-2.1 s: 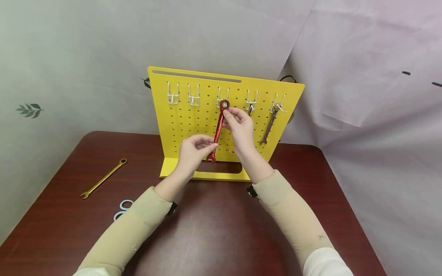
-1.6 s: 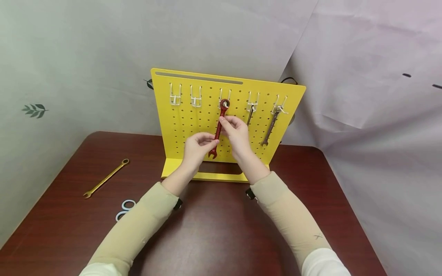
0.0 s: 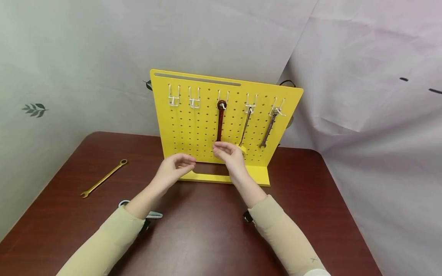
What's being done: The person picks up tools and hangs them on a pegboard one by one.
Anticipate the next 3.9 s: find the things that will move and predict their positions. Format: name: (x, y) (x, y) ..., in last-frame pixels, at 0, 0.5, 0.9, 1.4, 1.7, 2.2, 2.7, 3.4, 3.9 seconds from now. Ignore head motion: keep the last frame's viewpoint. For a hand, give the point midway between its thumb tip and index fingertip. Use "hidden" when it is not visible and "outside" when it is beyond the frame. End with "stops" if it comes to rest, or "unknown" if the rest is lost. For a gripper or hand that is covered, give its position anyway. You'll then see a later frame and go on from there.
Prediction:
light blue scissors: (140, 213) (140, 213) (140, 213) (140, 213) (140, 213) (140, 213) (140, 208) (142, 207) (142, 203)
left hand: (190, 165) (162, 186) (132, 199) (103, 212) (104, 224) (107, 224) (110, 224) (115, 221) (116, 216)
right hand: (210, 147) (191, 174) (175, 192) (159, 205) (154, 213) (151, 218) (149, 221) (152, 218) (151, 218)

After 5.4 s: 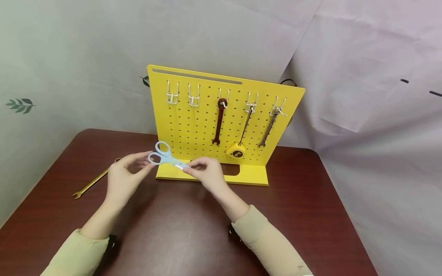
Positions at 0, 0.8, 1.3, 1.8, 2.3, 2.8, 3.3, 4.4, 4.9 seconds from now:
light blue scissors: (171, 159) (198, 128) (205, 119) (202, 120) (199, 119) (198, 117) (193, 114) stops
left hand: (147, 160) (174, 119) (183, 105) (185, 105) (187, 106) (190, 113) (181, 123) (141, 155) (116, 169)
right hand: (180, 170) (205, 142) (204, 134) (197, 133) (192, 131) (192, 133) (189, 140) (179, 156) (164, 163)

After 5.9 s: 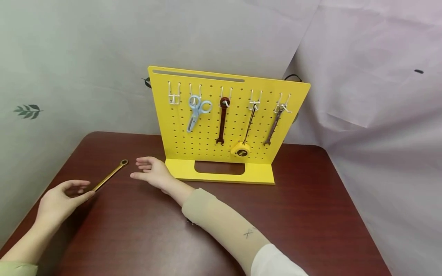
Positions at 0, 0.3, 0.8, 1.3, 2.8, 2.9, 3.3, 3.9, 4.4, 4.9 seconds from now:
gold combination wrench: (106, 179) (106, 179) (105, 179) (105, 179) (109, 193) (110, 193) (117, 191) (135, 178) (150, 160) (158, 139)
left hand: (85, 190) (85, 194) (90, 191) (89, 191) (94, 205) (96, 205) (102, 204) (121, 192) (139, 175) (147, 153)
right hand: (127, 168) (124, 170) (122, 168) (121, 166) (123, 175) (125, 174) (131, 173) (145, 158) (156, 136) (158, 112)

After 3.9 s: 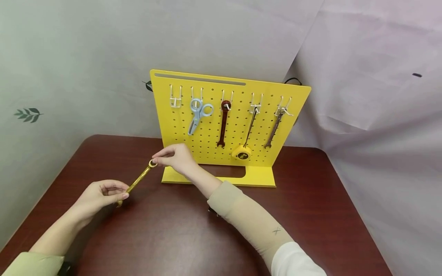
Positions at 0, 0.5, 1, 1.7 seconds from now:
gold combination wrench: (137, 182) (152, 163) (160, 142) (167, 126)
left hand: (122, 195) (140, 178) (149, 156) (157, 141)
right hand: (146, 161) (157, 139) (160, 115) (166, 97)

